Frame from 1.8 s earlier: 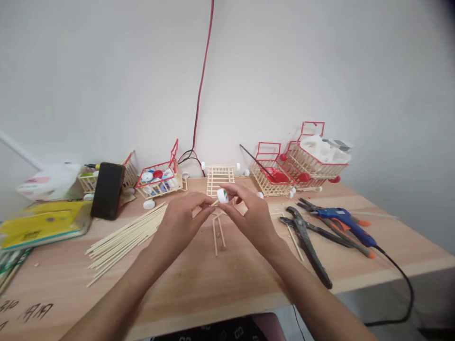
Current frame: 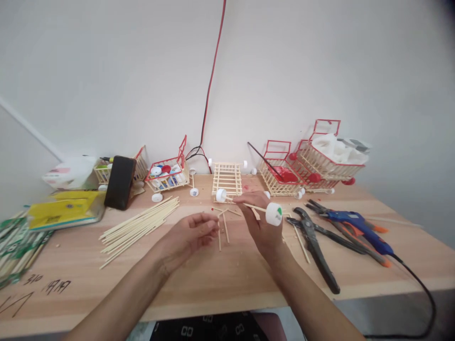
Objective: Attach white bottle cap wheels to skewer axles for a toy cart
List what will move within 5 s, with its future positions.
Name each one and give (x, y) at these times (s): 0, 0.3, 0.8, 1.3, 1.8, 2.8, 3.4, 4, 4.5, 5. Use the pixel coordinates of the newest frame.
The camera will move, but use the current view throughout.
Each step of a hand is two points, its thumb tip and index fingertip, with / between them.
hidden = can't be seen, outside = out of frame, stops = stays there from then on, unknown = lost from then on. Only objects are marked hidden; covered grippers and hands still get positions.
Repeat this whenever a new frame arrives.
skewer axle with two white bottle cap wheels: (247, 205) (253, 196) (243, 196) (243, 198) (248, 200) (240, 204) (243, 199) (243, 199) (242, 199) (235, 206)
left hand: (218, 223)/(220, 220) (222, 211)/(219, 191) (223, 211)/(218, 194) (219, 211)/(217, 200) (222, 213)/(220, 201) (226, 224)/(226, 212) (230, 233)/(230, 210) (220, 208)/(229, 220) (227, 228)/(231, 220) (229, 238)/(232, 222)
right hand: (242, 205)/(235, 204) (250, 196)/(243, 197) (245, 196)/(238, 199) (237, 201)/(233, 201) (238, 201)/(234, 202) (231, 209)/(230, 213) (236, 202)/(233, 209) (242, 197)/(238, 206) (235, 203)/(234, 212) (227, 213)/(228, 220)

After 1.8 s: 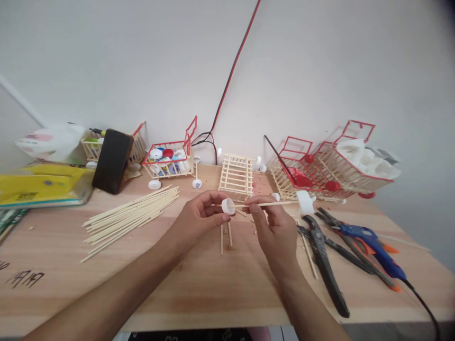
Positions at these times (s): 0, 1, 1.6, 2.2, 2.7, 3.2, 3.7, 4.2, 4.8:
skewer axle with two white bottle cap wheels: (265, 205) (253, 207) (257, 202) (257, 201) (256, 201) (247, 209) (252, 209) (255, 202) (253, 204)
left hand: (232, 216)/(229, 200) (233, 227)/(233, 212) (239, 240)/(238, 210) (230, 209)/(237, 224) (236, 234)/(239, 223) (237, 246)/(240, 226) (236, 240)/(240, 223) (236, 223)/(241, 220) (236, 226)/(239, 233)
right hand: (253, 205)/(247, 205) (243, 212)/(240, 216) (249, 204)/(244, 211) (256, 199)/(249, 208) (248, 206)/(244, 215) (238, 216)/(237, 223) (244, 214)/(240, 219) (248, 208)/(243, 217) (249, 204)/(244, 214)

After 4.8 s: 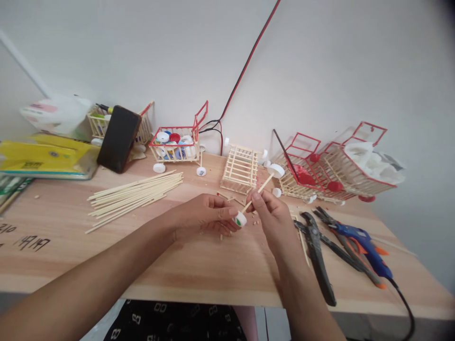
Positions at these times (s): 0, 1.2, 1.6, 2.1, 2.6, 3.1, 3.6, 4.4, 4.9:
left hand: (240, 212)/(241, 220) (235, 221)/(239, 205) (235, 219)/(239, 205) (236, 212)/(246, 201) (234, 212)/(245, 195) (234, 211)/(239, 189) (234, 212)/(239, 188) (234, 215)/(240, 192) (236, 212)/(238, 193)
right hand: (254, 194)/(247, 203) (248, 202)/(243, 202) (246, 201)/(242, 203) (250, 198)/(243, 201) (248, 199)/(242, 202) (244, 199)/(242, 205) stops

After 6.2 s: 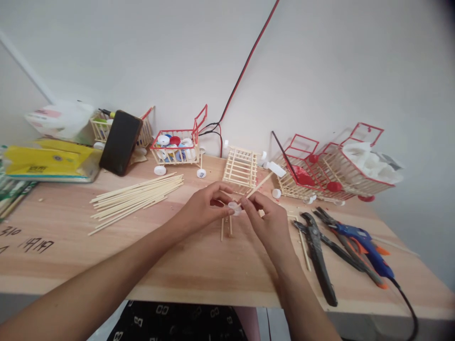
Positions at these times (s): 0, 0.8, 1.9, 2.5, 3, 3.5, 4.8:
left hand: (235, 211)/(233, 195) (236, 204)/(234, 197) (240, 210)/(238, 207) (238, 211)/(239, 208) (237, 202)/(244, 210) (239, 209)/(238, 210) (242, 223)/(244, 199)
right hand: (243, 200)/(243, 210) (244, 197)/(243, 210) (247, 195)/(245, 208) (247, 196)/(246, 209) (250, 194)/(246, 205) (257, 192)/(250, 203) (246, 198)/(246, 208)

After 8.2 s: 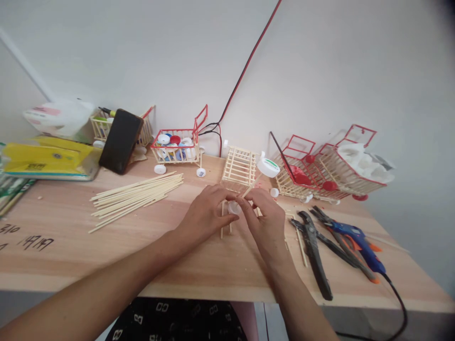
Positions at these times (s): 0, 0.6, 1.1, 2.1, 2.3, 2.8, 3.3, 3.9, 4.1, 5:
skewer axle with two white bottle cap wheels: (251, 188) (252, 186) (252, 186) (248, 188) (248, 188) (263, 183) (257, 184) stops
left hand: (240, 216)/(239, 204) (237, 213)/(240, 201) (238, 215)/(240, 197) (198, 159)/(192, 182) (199, 163)/(193, 183) (200, 166)/(195, 185) (201, 169)/(198, 185) (206, 172)/(204, 187) (208, 175)/(209, 187) (210, 177)/(211, 186)
right hand: (241, 199)/(241, 207) (242, 197)/(242, 207) (242, 196)/(242, 206) (240, 199)/(241, 208) (239, 200)/(240, 209) (250, 195)/(250, 202) (246, 196)/(246, 203) stops

